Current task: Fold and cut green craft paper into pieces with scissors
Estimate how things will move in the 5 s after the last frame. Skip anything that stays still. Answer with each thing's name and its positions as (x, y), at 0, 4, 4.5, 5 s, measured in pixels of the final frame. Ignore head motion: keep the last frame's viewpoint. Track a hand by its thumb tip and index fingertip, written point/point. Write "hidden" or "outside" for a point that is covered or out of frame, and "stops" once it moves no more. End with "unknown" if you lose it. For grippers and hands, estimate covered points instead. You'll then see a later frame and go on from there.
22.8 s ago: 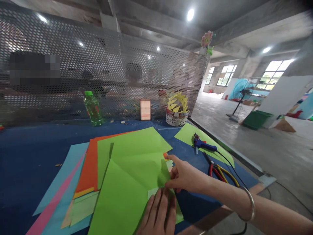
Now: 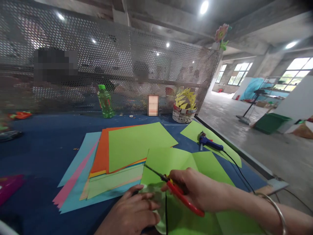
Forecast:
large creased green paper sheet: (191, 183) hidden hidden (175, 180)
small pale green paper square: (154, 206) hidden hidden (143, 209)
scissors with red and yellow handles: (175, 187) (188, 200) (186, 199) (184, 199)
right hand: (180, 197)/(182, 194) (178, 204)/(200, 224) (176, 199)/(196, 229) (174, 199)/(193, 226)

